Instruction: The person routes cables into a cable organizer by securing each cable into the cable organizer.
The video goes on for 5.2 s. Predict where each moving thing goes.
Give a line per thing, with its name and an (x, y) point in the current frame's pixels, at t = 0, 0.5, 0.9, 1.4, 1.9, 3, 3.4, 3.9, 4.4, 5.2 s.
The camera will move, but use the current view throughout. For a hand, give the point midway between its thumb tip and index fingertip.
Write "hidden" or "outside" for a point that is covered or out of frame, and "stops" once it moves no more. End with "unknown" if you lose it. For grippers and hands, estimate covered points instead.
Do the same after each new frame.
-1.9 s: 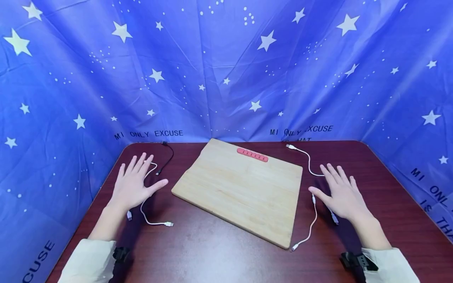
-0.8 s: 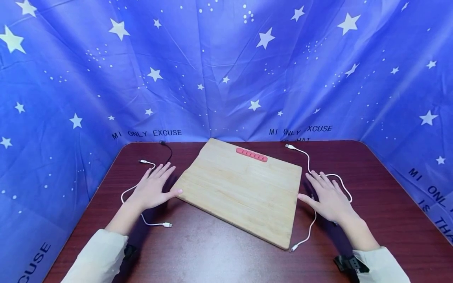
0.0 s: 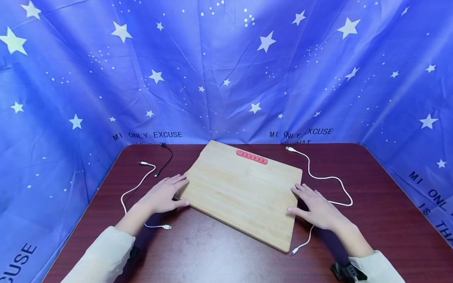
wooden board with red cable organizer: (240, 191) (240, 191) (240, 191) (239, 190) (238, 191) (239, 191) (235, 188) (233, 184) (233, 181) (232, 179)
left hand: (191, 191) (201, 189) (206, 184) (208, 180) unknown
right hand: (294, 200) (280, 210) (275, 214) (274, 215) (276, 215) (278, 214) (277, 209) (276, 200) (275, 194) unknown

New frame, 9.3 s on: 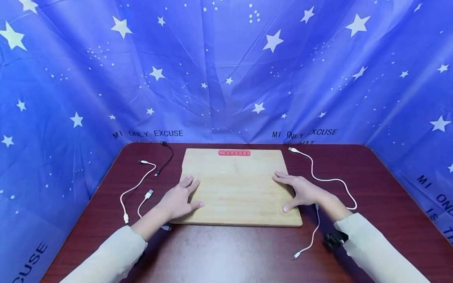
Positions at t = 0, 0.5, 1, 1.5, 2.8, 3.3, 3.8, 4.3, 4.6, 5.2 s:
short white USB cable: (139, 215) (139, 215) (139, 215) (139, 215) (139, 215) (139, 215) (139, 215) (139, 215) (134, 238) (134, 236)
left hand: (203, 192) (203, 192) (202, 193) (200, 194) (179, 195) (160, 197) (153, 195) (152, 196) stops
right hand: (282, 195) (282, 195) (282, 196) (282, 197) (274, 193) (269, 196) (261, 198) (252, 199) (242, 200) (233, 202)

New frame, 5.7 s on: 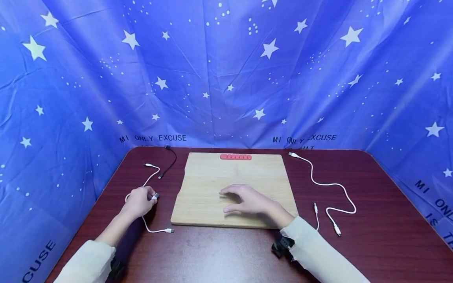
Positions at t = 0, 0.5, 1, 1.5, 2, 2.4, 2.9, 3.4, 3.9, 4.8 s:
short white USB cable: (145, 222) (153, 224) (170, 222) (185, 220) (195, 215) (200, 213) (205, 206) (209, 199) (212, 195) (216, 186)
left hand: (156, 201) (164, 198) (179, 194) (195, 188) (205, 185) (210, 184) (212, 178) (207, 169) (208, 165) (215, 156)
right hand: (225, 203) (215, 206) (210, 210) (207, 211) (204, 216) (204, 214) (209, 221) (214, 219) (217, 213) (220, 204)

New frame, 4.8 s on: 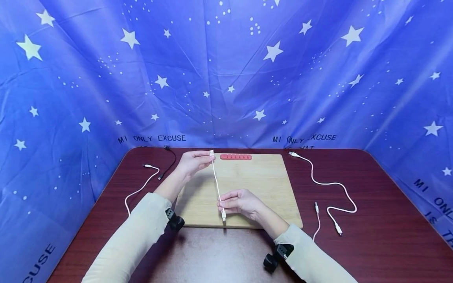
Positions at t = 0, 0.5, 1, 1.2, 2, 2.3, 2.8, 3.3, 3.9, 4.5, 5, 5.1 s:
short white USB cable: (217, 186) (220, 182) (223, 180) (222, 179) (225, 174) (226, 173) (227, 169) stops
left hand: (215, 156) (220, 153) (222, 152) (223, 152) (226, 148) (226, 147) (227, 146) (229, 146) (230, 145) (231, 149) stops
right hand: (222, 205) (224, 198) (227, 196) (227, 194) (230, 190) (230, 187) (232, 183) stops

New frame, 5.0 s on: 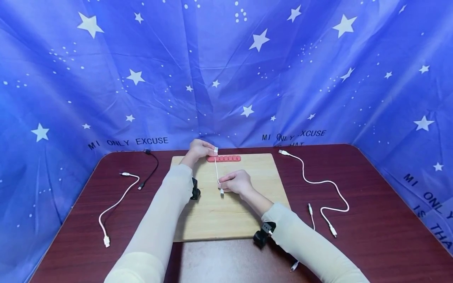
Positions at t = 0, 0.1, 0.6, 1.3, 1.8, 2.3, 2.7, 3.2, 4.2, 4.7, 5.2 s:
short white USB cable: (217, 172) (216, 171) (215, 173) (213, 175) (214, 179) (212, 184) stops
left hand: (218, 151) (218, 151) (219, 152) (219, 153) (215, 151) (213, 150) (212, 153) (216, 163) (232, 183) (238, 188) (249, 195)
right hand: (221, 184) (221, 184) (220, 187) (220, 188) (221, 190) (226, 191) (235, 190) (248, 192) (274, 198) (283, 201) (294, 200)

